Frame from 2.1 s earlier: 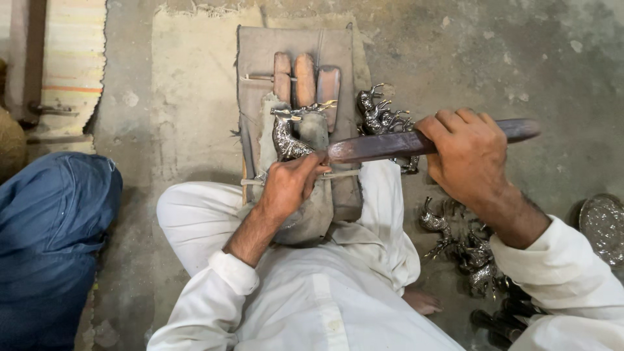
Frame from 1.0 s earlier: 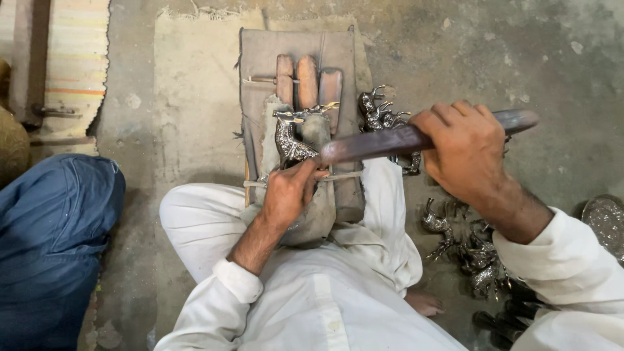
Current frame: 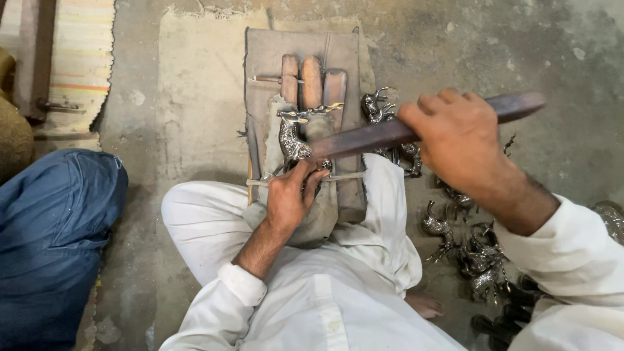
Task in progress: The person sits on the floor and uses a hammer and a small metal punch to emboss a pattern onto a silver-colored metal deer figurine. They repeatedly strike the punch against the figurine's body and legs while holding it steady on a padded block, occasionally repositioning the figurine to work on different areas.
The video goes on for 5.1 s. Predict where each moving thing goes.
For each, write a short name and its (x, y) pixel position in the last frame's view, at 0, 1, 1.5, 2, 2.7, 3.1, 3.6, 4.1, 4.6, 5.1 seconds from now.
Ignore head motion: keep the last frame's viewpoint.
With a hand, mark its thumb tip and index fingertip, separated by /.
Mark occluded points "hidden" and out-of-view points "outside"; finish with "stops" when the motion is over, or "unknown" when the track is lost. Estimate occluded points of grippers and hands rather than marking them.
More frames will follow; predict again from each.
dark wooden mallet stick: (429, 125) (397, 110) (396, 108) (405, 139) (425, 136) (432, 135) (434, 135) (430, 125) (425, 127) (430, 133)
small metal punch: (312, 164) (305, 162) (305, 161) (311, 140) (331, 155) (335, 152) (335, 153) (333, 153) (330, 154) (328, 156)
left hand: (320, 173)/(316, 161) (317, 175)/(308, 160) (316, 176)/(309, 163) (327, 157)/(315, 143) (336, 164)/(329, 153) (333, 163)/(333, 145) (325, 165)/(330, 152) (320, 165)/(328, 152) stops
right hand: (425, 135)/(406, 116) (402, 125)/(390, 98) (399, 122)/(388, 98) (392, 157)/(398, 135) (428, 148)/(421, 122) (432, 146)/(429, 123) (434, 144)/(430, 125) (430, 138)/(433, 118) (427, 141)/(429, 119) (427, 145)/(425, 124)

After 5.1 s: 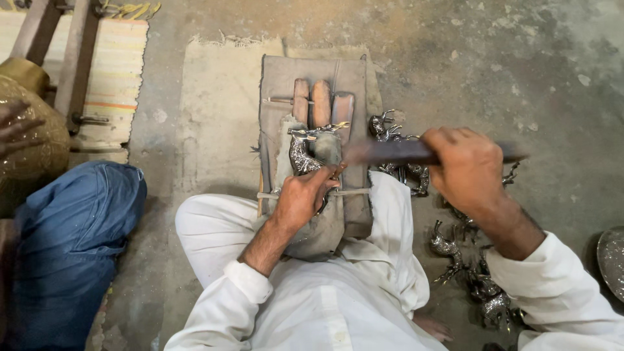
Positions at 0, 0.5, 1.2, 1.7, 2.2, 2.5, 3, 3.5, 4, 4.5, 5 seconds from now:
dark wooden mallet stick: (434, 152) (434, 150) (429, 150) (406, 161) (421, 144) (423, 139) (420, 133) (411, 129) (416, 137) (426, 142) (414, 129)
small metal punch: (335, 173) (331, 172) (331, 172) (326, 160) (324, 168) (325, 163) (327, 163) (329, 164) (329, 167) (331, 170) (324, 168)
left hand: (326, 183)/(333, 170) (325, 183)/(330, 168) (329, 185)/(328, 171) (324, 174)/(324, 154) (319, 180)/(328, 159) (319, 178)/(326, 160) (327, 180)/(324, 162) (331, 181)/(326, 165) (329, 183)/(327, 167) (330, 186)/(327, 172) (327, 186)/(322, 170)
right hand: (432, 163)/(429, 143) (433, 157)/(421, 140) (430, 158)/(417, 139) (408, 177)/(407, 155) (423, 152)/(410, 133) (424, 150)/(413, 129) (420, 148)/(414, 124) (419, 144)/(417, 123) (421, 154)/(416, 130) (425, 156)/(419, 137) (417, 143)/(419, 120)

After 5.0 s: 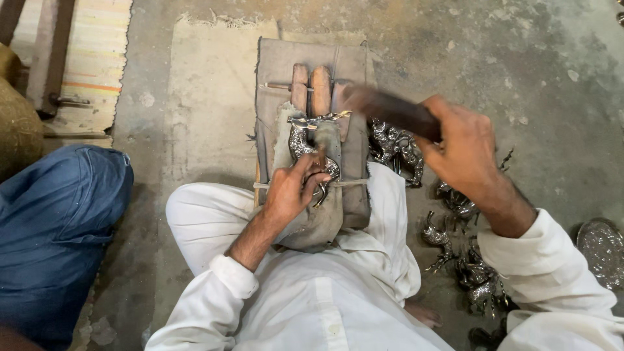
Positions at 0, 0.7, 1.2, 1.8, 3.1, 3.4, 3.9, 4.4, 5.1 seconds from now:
dark wooden mallet stick: (417, 119) (418, 143) (417, 127) (431, 134) (413, 254) stops
small metal punch: (321, 158) (307, 151) (328, 154) (328, 153) (277, 168) (279, 168) (285, 165) (286, 166) (287, 171)
thin grey strap: (345, 182) (345, 182) (345, 182) (345, 182) (340, 183) (324, 187) (325, 175) stops
left hand: (323, 175)/(319, 159) (320, 166)/(314, 151) (328, 169)/(321, 156) (329, 170)/(320, 157) (295, 176)/(287, 171) (304, 178)/(294, 174) (312, 175)/(297, 173) (311, 176)/(297, 173) (312, 180)/(296, 174)
right hand: (417, 133)/(420, 110) (419, 158)/(411, 136) (421, 141)/(419, 120) (428, 144)/(421, 126) (330, 212)/(355, 182) (320, 189)/(338, 174) (333, 149)/(330, 168) (336, 181)/(337, 169) (327, 183)/(347, 158)

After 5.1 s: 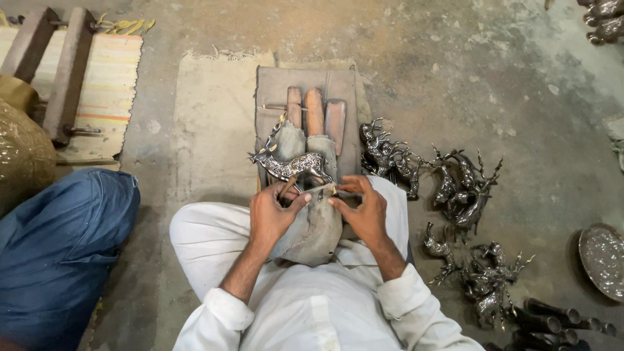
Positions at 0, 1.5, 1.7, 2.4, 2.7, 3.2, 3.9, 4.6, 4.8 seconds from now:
dark wooden mallet stick: (410, 255) (412, 183) (408, 150) (404, 134) (406, 129) (414, 141) stops
small metal punch: (287, 187) (312, 157) (312, 157) (318, 164) (318, 161) (317, 164) (316, 160) (312, 165) (313, 164)
left hand: (310, 195)/(296, 190) (318, 168)/(312, 152) (314, 165)/(315, 150) (308, 172)/(319, 157) (309, 171)/(319, 156) (313, 169)/(317, 157) (309, 171)/(315, 155) (302, 177)/(311, 160) (300, 178)/(310, 160)
right hand: (326, 197)/(343, 172) (399, 200)/(403, 186) (392, 159)/(405, 136) (411, 147)/(397, 124) (411, 143)/(400, 118) (411, 149)/(401, 126) (411, 146)/(403, 120) (409, 151)/(399, 135) (406, 148)/(399, 127)

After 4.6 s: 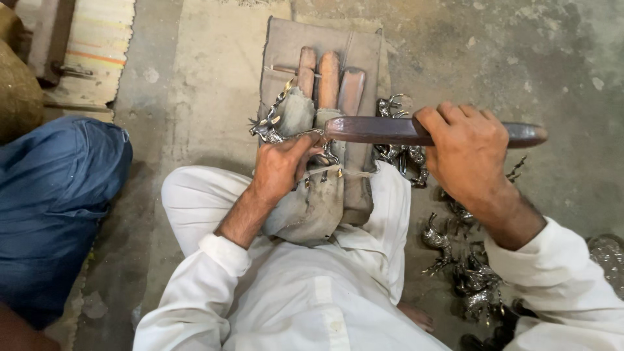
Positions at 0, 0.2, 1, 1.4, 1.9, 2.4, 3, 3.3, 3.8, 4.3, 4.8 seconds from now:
dark wooden mallet stick: (435, 132) (434, 130) (430, 126) (426, 122) (428, 124) (416, 120) (418, 122) (410, 112) (416, 115) (380, 91) (369, 77)
small metal punch: (319, 140) (320, 140) (314, 139) (314, 143) (310, 142) (310, 143) (309, 140) (306, 134) (286, 129) (286, 132) (280, 129)
left hand: (306, 152)/(319, 135) (304, 153)/(318, 135) (300, 153)/(316, 135) (299, 155)/(313, 139) (297, 156)/(311, 140) (297, 157)/(309, 141) (300, 153)/(309, 137) (297, 153)/(307, 131) (301, 146)/(290, 129) (301, 148)/(288, 138) (298, 148)/(284, 136)
right hand: (428, 139)/(421, 120) (426, 136)/(423, 111) (427, 132)/(421, 112) (430, 121)/(437, 103) (429, 138)/(418, 112) (418, 133)/(414, 112) (420, 130)/(412, 107) (412, 125)/(408, 101) (414, 130)/(404, 104) (385, 105)/(360, 79) (371, 89)/(348, 69)

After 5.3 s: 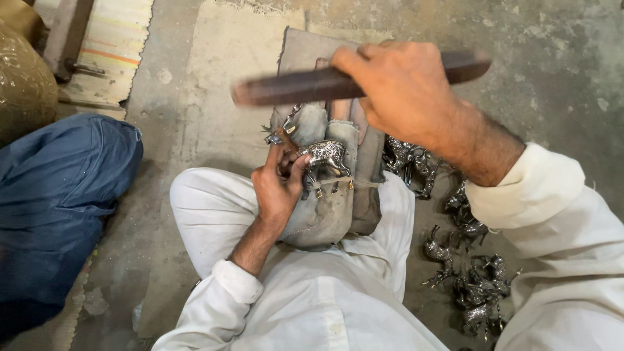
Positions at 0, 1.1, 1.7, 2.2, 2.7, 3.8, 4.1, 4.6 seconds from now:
dark wooden mallet stick: (363, 79) (368, 70) (383, 113) (387, 99) (388, 83) (381, 63) (375, 67) (387, 72)
small metal punch: (287, 141) (288, 142) (274, 132) (280, 137) (280, 129) stops
left hand: (307, 157)/(292, 151) (307, 159)/(293, 148) (292, 149)/(283, 140) (294, 150)/(290, 132) (296, 147)/(285, 136) (298, 150)/(291, 141) stops
right hand: (368, 91)/(344, 69) (370, 85)/(349, 67) (376, 133)/(372, 110) (381, 114)/(362, 87) (380, 93)/(360, 73) (374, 76)/(355, 58) (375, 80)/(358, 61) (379, 81)/(364, 64)

